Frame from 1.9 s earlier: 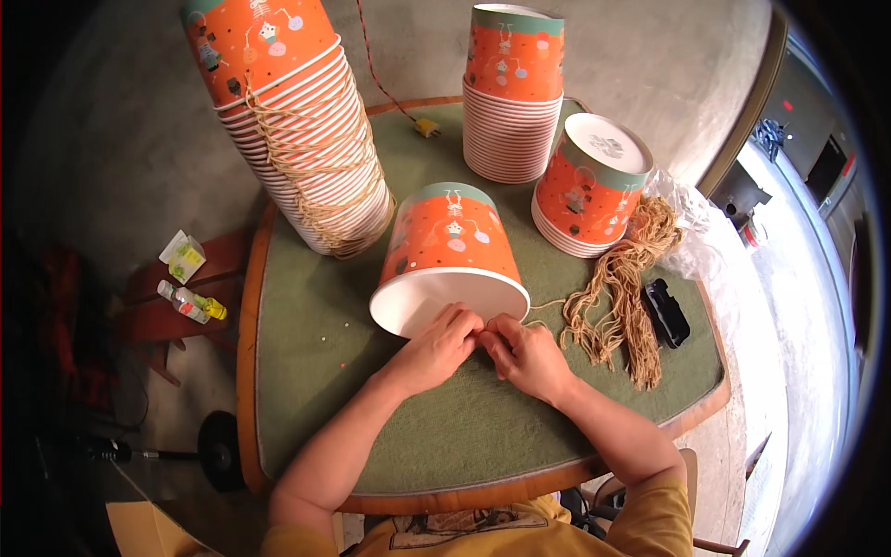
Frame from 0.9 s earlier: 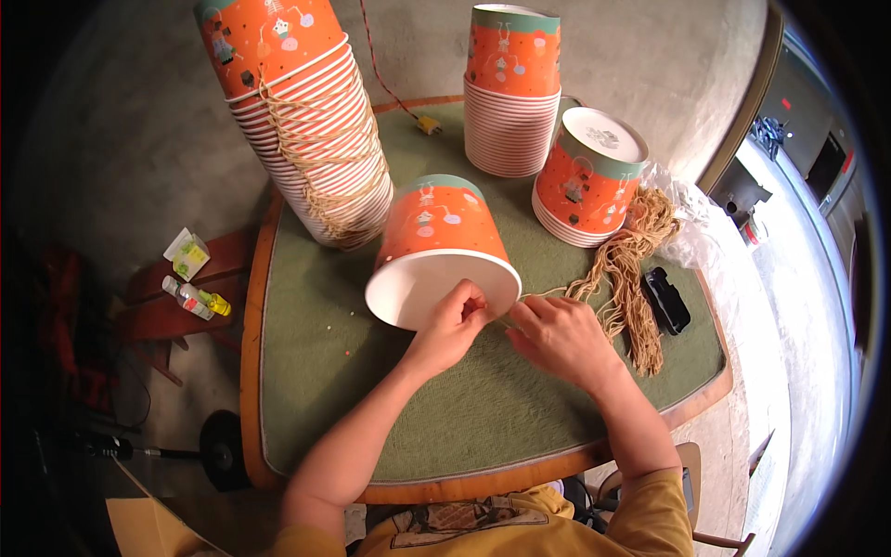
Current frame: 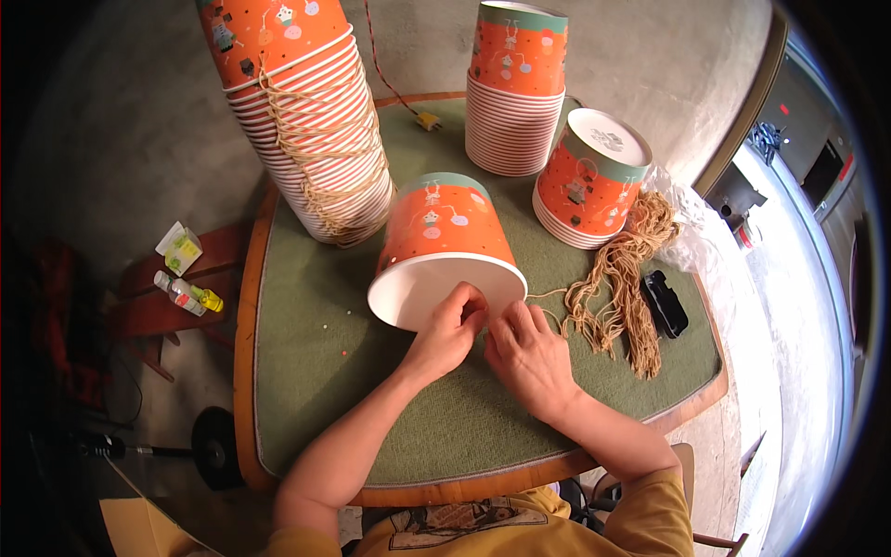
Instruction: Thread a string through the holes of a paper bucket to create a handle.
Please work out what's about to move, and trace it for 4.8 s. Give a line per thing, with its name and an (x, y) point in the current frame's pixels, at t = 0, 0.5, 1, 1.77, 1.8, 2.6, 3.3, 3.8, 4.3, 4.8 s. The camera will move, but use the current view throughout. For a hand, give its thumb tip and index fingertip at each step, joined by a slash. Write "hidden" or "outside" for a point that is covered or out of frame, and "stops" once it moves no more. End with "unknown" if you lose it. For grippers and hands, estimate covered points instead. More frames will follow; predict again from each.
orange paper bucket: (447, 252) (447, 252) (452, 254) (470, 247) (470, 247) (460, 247) stops
piece of tan twine: (548, 313) (540, 311) (541, 312) (493, 315) (493, 315) (481, 316) stops
right hand: (494, 333)/(504, 331) (496, 334)/(501, 314) (494, 321)/(499, 313) (491, 324)/(498, 323) (491, 324)/(498, 324) (488, 322)/(496, 321) (487, 321)/(491, 314) (484, 320)/(489, 316) (484, 315)/(483, 322) (484, 317)/(482, 322)

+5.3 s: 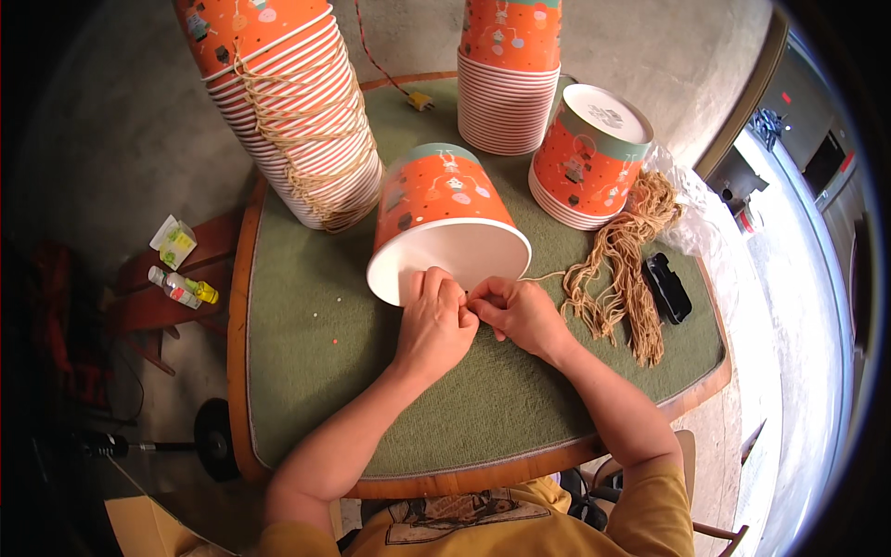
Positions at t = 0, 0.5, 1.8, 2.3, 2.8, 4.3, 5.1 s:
orange paper bucket: (447, 224) (445, 225) (434, 226) (433, 225) (431, 226) (416, 226) (412, 227)
right hand: (476, 305)/(478, 309) (475, 306)/(477, 306) (487, 320)/(493, 319) stops

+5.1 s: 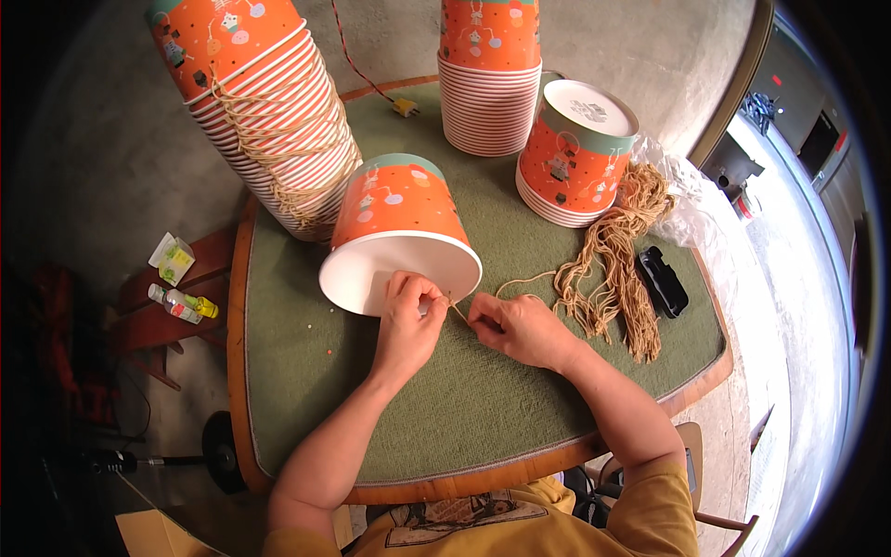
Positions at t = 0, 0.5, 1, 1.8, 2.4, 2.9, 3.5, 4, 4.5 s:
orange paper bucket: (400, 235) (410, 234) (401, 231) (408, 232) (410, 234) (412, 234) (409, 233) (433, 213) (458, 211)
piece of tan twine: (461, 315) (462, 316) (462, 303) (459, 311) (457, 312) (456, 310) (460, 310) (474, 284) (469, 284)
left hand: (443, 301)/(434, 299) (442, 302)/(436, 294) (434, 295)/(427, 288) (439, 299)/(434, 291) (443, 294)/(437, 290) (443, 295)/(437, 290) (449, 317)/(445, 277) (438, 297)/(440, 283) (452, 292)/(452, 277)
right hand: (480, 329)/(481, 319) (482, 331)/(481, 325) (474, 312)/(475, 312) (471, 324)/(467, 317) (472, 329)/(467, 323) (471, 332)/(465, 325) (470, 326)/(467, 324) (507, 295)/(498, 292) (491, 280)/(478, 257)

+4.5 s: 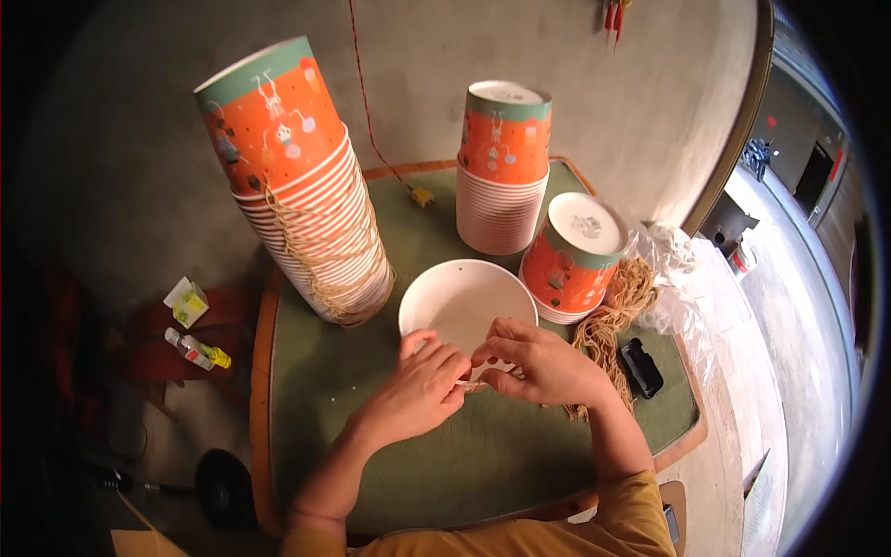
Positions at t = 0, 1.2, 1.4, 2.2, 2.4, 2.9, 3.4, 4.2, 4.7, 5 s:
orange paper bucket: (468, 320) (467, 323) (465, 323) (465, 322) (465, 323) (456, 316) (437, 348) (423, 337) stops
piece of tan twine: (473, 382) (465, 386) (467, 384) (474, 387) (476, 385) (469, 368) (452, 345) (427, 339) (428, 332) (433, 331)
left hand: (459, 385)/(460, 375) (456, 389)/(457, 377) (464, 402)/(462, 382) (464, 390)/(462, 384) (463, 390)/(466, 382) (420, 363)/(441, 354) (378, 311)/(378, 326) (340, 298)/(358, 290) (513, 381)/(500, 326) (491, 368)/(496, 333)
right hand: (491, 381)/(482, 362) (489, 400)/(485, 391) (492, 400)/(488, 392) (496, 399)/(496, 391) (495, 398)/(496, 390) (510, 391)/(505, 385) (536, 362)/(520, 371) (508, 346)/(488, 358) (510, 332)/(486, 343) (510, 313)/(490, 322)

